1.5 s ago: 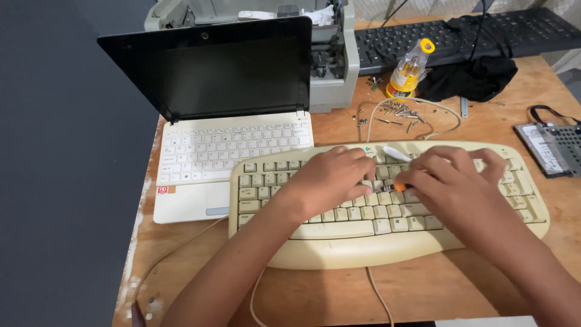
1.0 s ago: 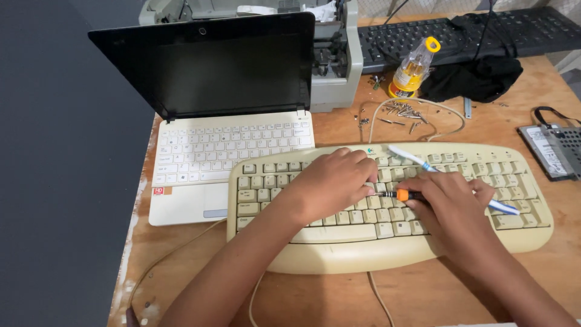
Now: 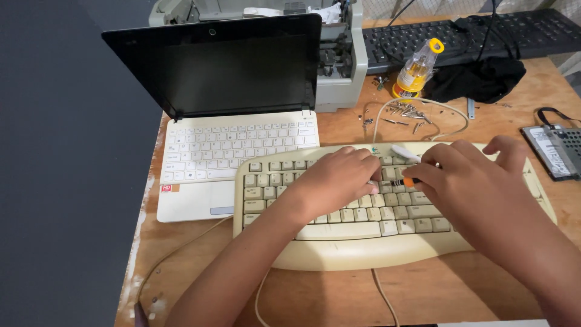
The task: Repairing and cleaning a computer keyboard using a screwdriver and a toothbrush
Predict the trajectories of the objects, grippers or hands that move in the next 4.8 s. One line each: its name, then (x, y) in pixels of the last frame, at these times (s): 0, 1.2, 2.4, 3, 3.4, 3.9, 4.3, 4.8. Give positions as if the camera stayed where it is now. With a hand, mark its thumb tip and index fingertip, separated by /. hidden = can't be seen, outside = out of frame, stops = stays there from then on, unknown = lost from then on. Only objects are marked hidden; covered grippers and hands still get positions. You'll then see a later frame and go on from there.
orange and black screwdriver: (412, 182) (455, 163) (452, 161) (434, 195) (432, 188) (464, 149) (448, 153) (444, 150)
blue and white toothbrush: (418, 161) (440, 157) (431, 159) (416, 193) (413, 188) (440, 143) (426, 149) (423, 147)
beige keycap: (375, 184) (374, 132) (360, 115) (362, 118) (362, 117) (373, 124) stops
left hand: (375, 190)/(370, 180) (367, 135)/(375, 126) (355, 120)/(360, 111) (355, 120)/(360, 113) (356, 120)/(368, 110) (366, 132)/(375, 119) (366, 128)/(365, 129) (372, 135)/(364, 136)
right hand: (430, 184)/(419, 184) (450, 176)/(452, 154) (451, 170)/(431, 157) (436, 201)/(419, 191) (432, 200)/(417, 185) (448, 158)/(451, 142) (434, 161)/(434, 146) (427, 160)/(429, 143)

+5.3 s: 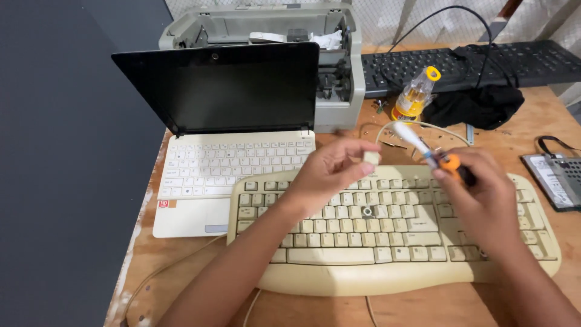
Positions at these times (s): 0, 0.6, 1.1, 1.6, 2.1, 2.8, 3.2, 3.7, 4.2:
blue and white toothbrush: (432, 161) (449, 162) (450, 164) (445, 165) (440, 165) (443, 167) (446, 166) (444, 168) (438, 167)
beige keycap: (371, 158) (365, 204) (370, 212) stops
left hand: (370, 168)/(379, 149) (369, 215)/(365, 202) (371, 217)/(356, 208) (370, 216)/(369, 207) (369, 215)/(367, 210) (369, 212)/(369, 212) (372, 213)/(364, 214) stops

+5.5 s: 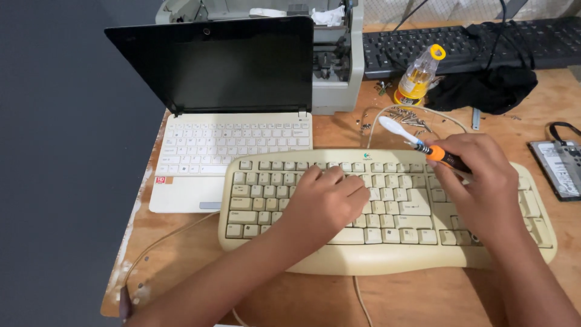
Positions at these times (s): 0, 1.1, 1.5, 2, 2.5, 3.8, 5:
orange and black screwdriver: (440, 155) (415, 176) (395, 181) (377, 182) (389, 192) (392, 204) (476, 180)
blue and white toothbrush: (424, 148) (416, 170) stops
beige keycap: hidden (349, 191) (349, 192) (349, 191) (349, 191) (348, 190) (339, 157)
left hand: (352, 183)/(348, 203) (350, 198)/(344, 189) (350, 200)/(345, 192) (349, 198)/(344, 191) (348, 198)/(345, 191) (349, 197)/(345, 189) (339, 163)/(339, 159)
right hand: (434, 160)/(436, 147) (431, 190)/(436, 166) (398, 192)/(402, 164) (369, 189)/(380, 178) (382, 203)/(377, 191) (386, 215)/(381, 202) (456, 190)/(470, 169)

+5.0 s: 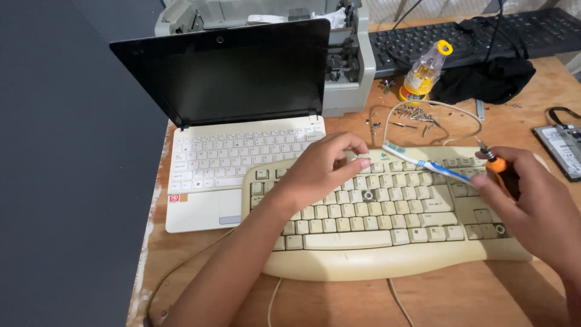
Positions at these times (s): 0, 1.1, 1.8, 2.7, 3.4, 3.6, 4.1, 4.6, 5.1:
orange and black screwdriver: (497, 169) (399, 171) (389, 179) (386, 179) (437, 159) (424, 166) (393, 188) (398, 182) (397, 182)
right hand: (478, 180)/(489, 158) (401, 179)/(410, 152) (390, 192)/(397, 166) (389, 191)/(392, 165) (445, 165)/(468, 140) (431, 177)/(454, 145) (391, 201)/(399, 173) (400, 194)/(413, 161) (397, 193)/(415, 160)

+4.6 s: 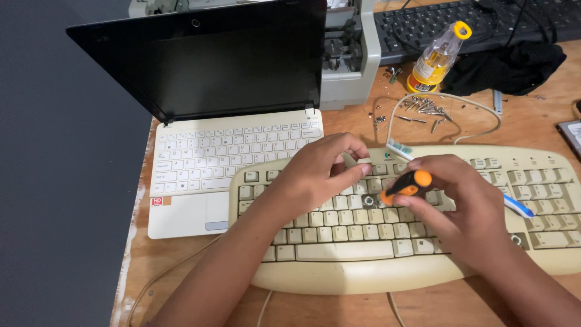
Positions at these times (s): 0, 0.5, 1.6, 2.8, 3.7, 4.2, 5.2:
orange and black screwdriver: (400, 189) (400, 189) (552, 148) (451, 181) (483, 172) (458, 181) (449, 179)
blue and white toothbrush: (505, 199) (505, 199) (505, 199) (412, 167) (442, 152) (418, 168) (418, 169)
beige keycap: (364, 161) (364, 161) (363, 160) (353, 131) (356, 127) (356, 133) (371, 195)
left hand: (365, 170)/(362, 162) (364, 170)/(362, 162) (365, 168)/(363, 161) (356, 147)/(365, 120) (348, 134)/(360, 112) (355, 146)/(351, 125) (373, 206)/(367, 192)
right hand: (402, 202)/(419, 166) (399, 201)/(420, 165) (560, 142)/(547, 121) (423, 187)/(416, 169) (450, 174)/(453, 153) (429, 188)/(424, 168) (411, 188)/(417, 170)

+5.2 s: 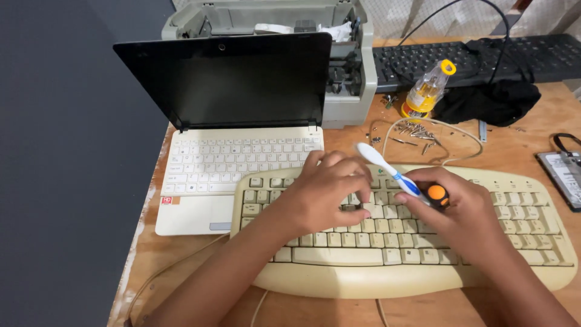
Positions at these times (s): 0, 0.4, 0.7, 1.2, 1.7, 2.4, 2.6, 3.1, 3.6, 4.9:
orange and black screwdriver: (436, 195) (431, 199) (429, 198) (448, 188) (455, 182) (433, 184) (469, 165) (398, 204) (390, 209) (391, 234)
blue and white toothbrush: (408, 184) (403, 188) (402, 189) (423, 177) (434, 172) (415, 210) (422, 212) stops
beige keycap: (366, 207) (363, 209) (365, 209) (367, 201) (363, 207) (351, 211) stops
left hand: (367, 217)/(362, 204) (364, 218)/(356, 206) (371, 212)/(360, 208) (369, 206)/(363, 187) (363, 212)/(367, 156) (349, 218)/(357, 173) (350, 217)/(357, 181) (349, 216)/(354, 177) (349, 215)/(355, 177) (354, 217)/(355, 175)
right hand: (402, 202)/(408, 186) (399, 206)/(403, 188) (398, 205)/(401, 187) (411, 190)/(419, 175) (419, 179)/(428, 168) (421, 192)/(421, 188) (458, 175)/(450, 156) (399, 212)/(404, 187) (383, 223)/(387, 201) (389, 239)/(380, 222)

